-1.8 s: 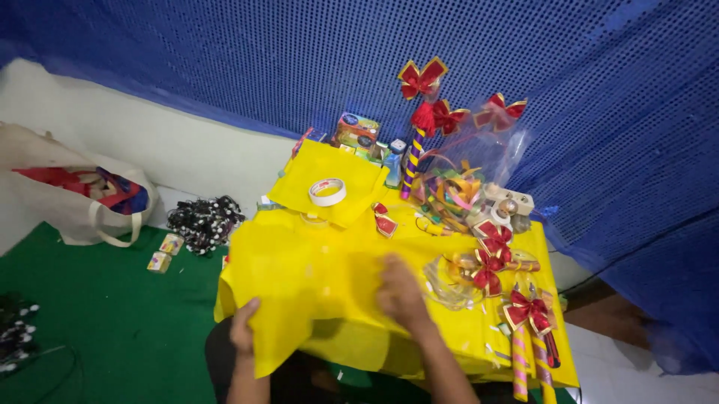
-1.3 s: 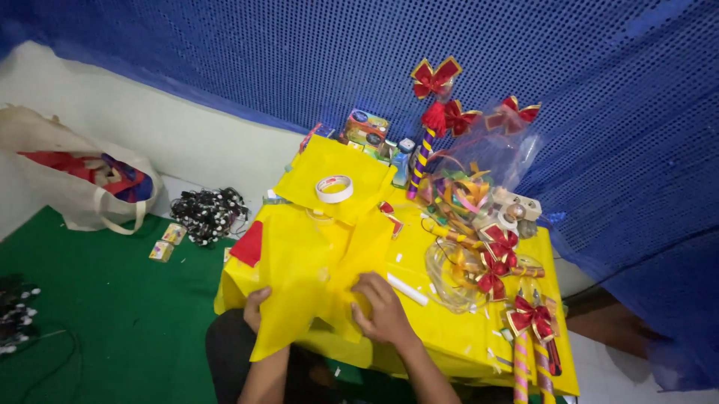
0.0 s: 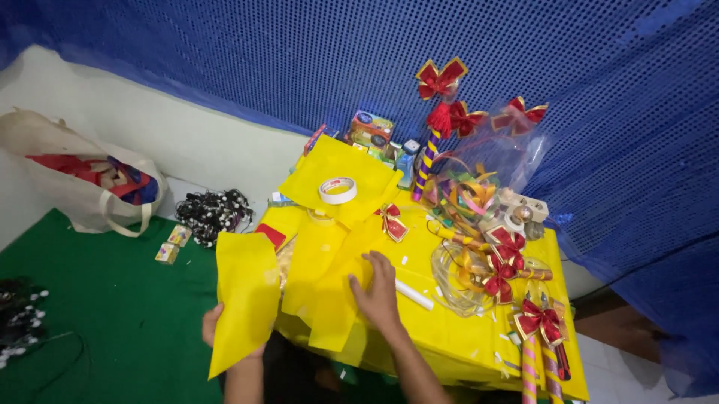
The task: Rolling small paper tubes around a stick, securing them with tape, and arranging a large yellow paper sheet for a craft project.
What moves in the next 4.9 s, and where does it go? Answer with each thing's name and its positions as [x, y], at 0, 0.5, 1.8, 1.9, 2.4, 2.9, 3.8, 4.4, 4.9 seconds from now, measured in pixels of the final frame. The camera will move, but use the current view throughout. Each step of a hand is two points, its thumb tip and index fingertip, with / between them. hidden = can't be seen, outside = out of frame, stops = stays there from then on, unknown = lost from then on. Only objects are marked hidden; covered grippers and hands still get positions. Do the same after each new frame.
small yellow paper sheet: [244, 297] [253, 307] [249, 301] [248, 301] [221, 302] [229, 298] [225, 301] [234, 297] [228, 300]
narrow yellow paper sheet: [343, 286] [334, 343] stops
large yellow paper sheet: [339, 182] [339, 182] [330, 259] [330, 264] [322, 269] stops
white tape roll: [337, 190] [337, 190] [327, 280] [327, 285] [343, 259] [316, 191] [336, 157] [320, 235] [326, 238]
clear yellowish tape roll: hidden hidden [344, 195] [344, 195] [344, 195] [337, 179] [323, 148] [334, 197] [333, 198]
left hand: [233, 304]/[241, 278] [232, 311]/[239, 284] [226, 310]/[236, 281] [227, 307]/[239, 277] [201, 312]/[207, 285] [207, 314]/[213, 293] [205, 314]/[210, 292] [212, 311]/[217, 287] [207, 314]/[214, 294]
right hand: [351, 279]/[363, 255] [367, 222]/[351, 190] [307, 312]/[312, 264] [306, 315]/[305, 274] [334, 264]/[332, 251] [310, 213]/[294, 201] [322, 160]/[334, 147] [310, 253]/[308, 218] [335, 200]/[335, 203]

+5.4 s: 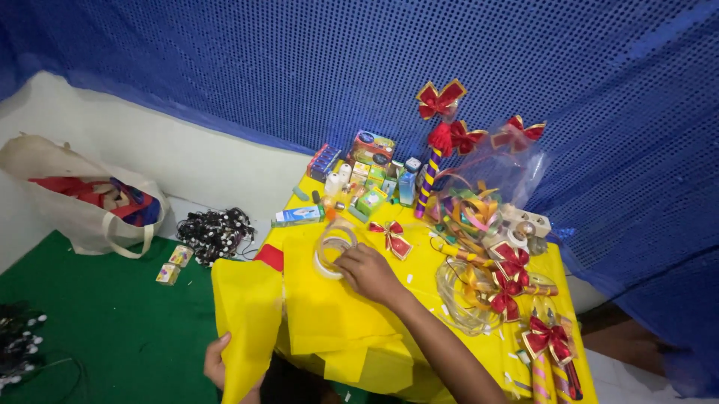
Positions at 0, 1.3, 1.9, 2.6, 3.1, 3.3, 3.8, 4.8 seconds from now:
small yellow paper sheet: [247, 320] [425, 321] [418, 294] stops
left hand: [227, 335]/[230, 305] [417, 313]/[411, 284] [419, 323]/[419, 303] [407, 310]/[404, 291] [413, 309]/[409, 293] [413, 310]/[406, 292] [407, 315]/[400, 298] [412, 312]/[409, 322]
right hand: [338, 268]/[334, 264] [452, 318]/[444, 309] [433, 317]/[437, 310] [426, 328]/[435, 320] [421, 328]/[421, 322] [421, 328]/[423, 323] [423, 326]/[425, 323] [431, 328]/[433, 330]

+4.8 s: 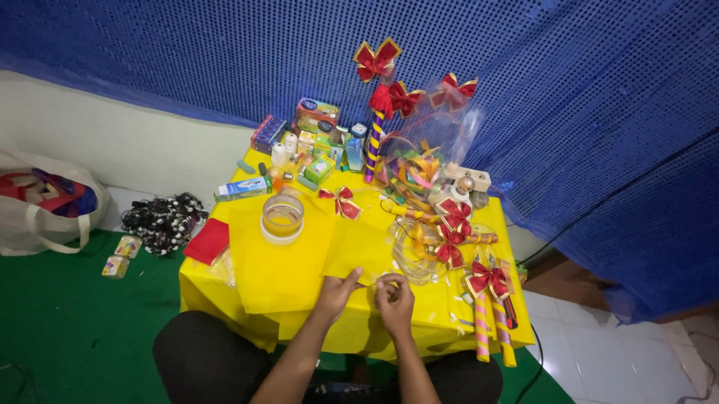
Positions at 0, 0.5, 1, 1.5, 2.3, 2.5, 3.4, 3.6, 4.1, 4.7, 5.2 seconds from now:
small yellow paper sheet: [362, 252] [360, 254] [360, 255] [404, 261] [388, 335] [389, 336] [383, 335] [384, 334] [381, 335] [386, 339] [379, 338]
left hand: [363, 270]/[361, 280] [358, 269]/[357, 249] [359, 274]/[356, 258] [361, 248]/[365, 245] [401, 303]/[404, 295] [404, 310]/[399, 306] [402, 311]/[390, 312] [400, 312]/[388, 313] [398, 314]/[387, 315] [399, 300]/[385, 305] [397, 304]/[385, 303]
right hand: [380, 282]/[382, 284] [374, 279]/[383, 277] [374, 279]/[384, 275] [442, 250]/[452, 239] [411, 309]/[411, 306] [410, 313]/[415, 312] [410, 311]/[420, 318] [409, 311]/[420, 319] [408, 310]/[417, 318] [424, 306]/[413, 301] [409, 305]/[408, 300]

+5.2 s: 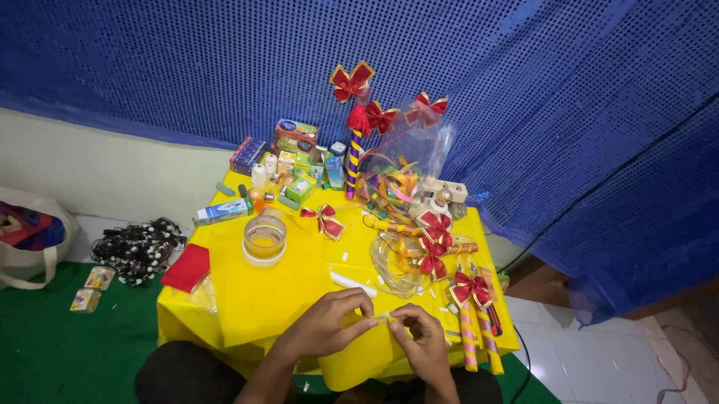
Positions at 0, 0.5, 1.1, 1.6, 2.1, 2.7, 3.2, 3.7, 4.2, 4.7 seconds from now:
small yellow paper sheet: [362, 357] [366, 356] [371, 356] [375, 350] [375, 350] [372, 353] [366, 367] [370, 365] [367, 360] [368, 354]
left hand: [378, 321]/[366, 321] [378, 326]/[377, 317] [385, 322]/[388, 311] [385, 312]/[386, 308] [382, 314]/[382, 309] [382, 313]/[383, 314] [380, 321]/[379, 323] [379, 322]/[378, 323] [388, 317]/[386, 313] [382, 319]/[377, 317]

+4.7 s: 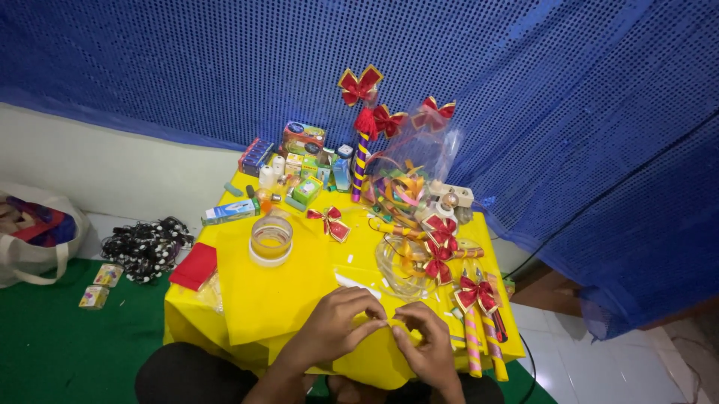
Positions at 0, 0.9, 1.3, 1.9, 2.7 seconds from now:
right hand: [395, 326]/[395, 312] [391, 316]/[393, 313] [391, 314]/[394, 310] [382, 329]/[386, 315] [393, 308]/[389, 312]

